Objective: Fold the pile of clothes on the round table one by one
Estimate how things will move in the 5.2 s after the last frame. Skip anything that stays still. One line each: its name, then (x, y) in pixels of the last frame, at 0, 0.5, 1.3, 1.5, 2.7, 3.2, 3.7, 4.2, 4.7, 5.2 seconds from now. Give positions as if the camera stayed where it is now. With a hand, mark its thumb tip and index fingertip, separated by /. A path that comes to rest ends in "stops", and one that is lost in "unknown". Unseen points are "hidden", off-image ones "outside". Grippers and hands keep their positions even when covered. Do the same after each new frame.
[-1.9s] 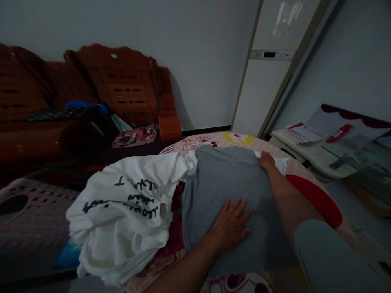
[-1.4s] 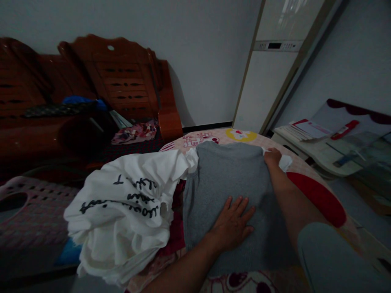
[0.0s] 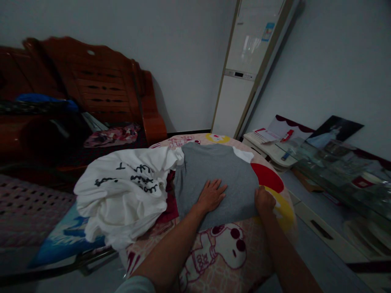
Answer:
gray shirt with white sleeves: (219, 177) (218, 178) (219, 184) (219, 185) (228, 181) stops
left hand: (225, 195)/(227, 186) (225, 196)/(226, 185) (179, 178)/(177, 168) (182, 177)/(180, 175) unknown
right hand: (259, 190)/(261, 191) (247, 180)/(248, 177) (214, 184)/(215, 176) (215, 184)/(215, 177) (204, 196)/(197, 191) (204, 197)/(197, 187) (207, 198)/(200, 185) (208, 198)/(203, 187) (207, 196)/(202, 189) (207, 197)/(202, 190)

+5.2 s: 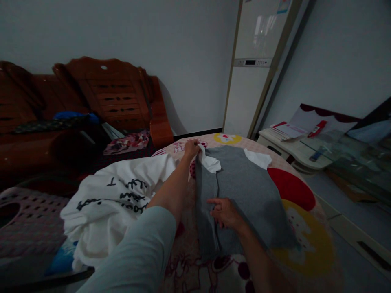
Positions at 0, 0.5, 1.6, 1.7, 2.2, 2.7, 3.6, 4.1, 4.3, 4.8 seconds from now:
left hand: (196, 148)/(199, 146) (201, 152)/(204, 147) (209, 166)/(209, 159) (207, 166)/(208, 157) (205, 190)/(203, 179) (205, 189)/(204, 178) (218, 199)/(217, 183) (228, 208)/(230, 192) stops
right hand: (210, 214)/(206, 202) (212, 216)/(205, 202) (212, 214)/(205, 202) (212, 214)/(205, 202) (214, 214)/(208, 202) (212, 231)/(208, 207) (218, 229)/(224, 234) (275, 190)/(274, 187) (279, 196)/(281, 194) (276, 195)/(279, 195)

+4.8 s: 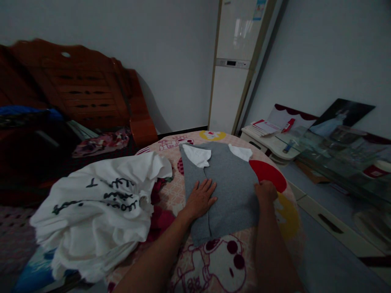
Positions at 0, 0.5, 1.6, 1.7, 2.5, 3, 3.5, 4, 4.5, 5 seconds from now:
gray shirt with white sleeves: (224, 189) (222, 190) (216, 189) (216, 189) (214, 189) (216, 189) (211, 188) stops
right hand: (257, 183)/(259, 183) (245, 183)/(245, 180) (227, 148)/(228, 145) (217, 148)/(217, 146) (212, 149)/(210, 152) (223, 145)/(220, 143) unknown

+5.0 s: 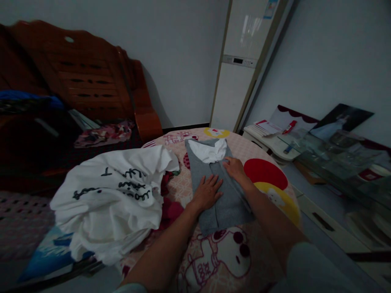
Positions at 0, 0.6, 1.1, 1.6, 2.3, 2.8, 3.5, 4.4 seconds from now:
gray shirt with white sleeves: (217, 182) (217, 182) (217, 182) (217, 183) (217, 182) (217, 182) (217, 181) (213, 166)
left hand: (222, 193)/(223, 180) (222, 193)/(223, 180) (223, 195)/(227, 183) (223, 195)/(226, 183) (222, 201)/(219, 185) (208, 227)/(218, 209) (196, 220)/(211, 209) (198, 171)/(197, 176)
right hand: (224, 163)/(224, 161) (246, 199)/(244, 201) (240, 199)/(240, 203) (246, 192)/(246, 191) (234, 199)/(229, 190) (246, 199)/(247, 192) unknown

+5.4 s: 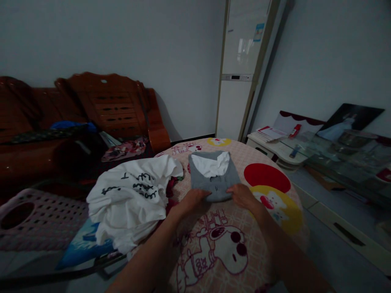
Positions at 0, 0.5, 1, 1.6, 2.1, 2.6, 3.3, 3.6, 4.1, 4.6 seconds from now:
gray shirt with white sleeves: (214, 177) (218, 200) stops
left hand: (200, 201)/(212, 195) (200, 194)/(203, 192) (186, 168)/(189, 165) (189, 161)/(195, 162) (192, 165)/(194, 168) (192, 170)/(195, 160) (194, 169)/(197, 164) (192, 170)/(195, 162) (212, 177)/(217, 171) (213, 176)/(219, 172)
right hand: (235, 195)/(226, 193) (228, 201)/(231, 209) (211, 167)/(208, 171) (205, 171)/(206, 172) (209, 169)/(209, 171) (210, 171)/(210, 172) (212, 173)/(211, 173) (211, 171)/(211, 171) (233, 160)/(234, 163) (220, 166)/(218, 169)

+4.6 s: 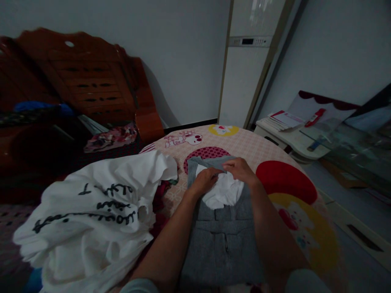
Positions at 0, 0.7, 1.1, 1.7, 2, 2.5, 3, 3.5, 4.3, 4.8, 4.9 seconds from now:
left hand: (216, 178)/(224, 173) (227, 192)/(223, 189) (221, 190)/(223, 188) (216, 179)/(219, 174) (232, 190)/(232, 190) (226, 174)/(225, 174) (216, 173)/(218, 174) (210, 173)/(213, 173) (202, 174)/(207, 173) (209, 167)/(210, 166) (212, 181)/(212, 184)
right hand: (226, 166)/(223, 169) (242, 165)/(244, 173) (242, 164)/(244, 171) (242, 162)/(243, 169) (243, 154)/(242, 162) (242, 154)/(237, 151) (243, 162)/(238, 156) (239, 162)/(235, 158) (219, 179)/(221, 171) (222, 177)/(221, 170) (226, 178)/(223, 171)

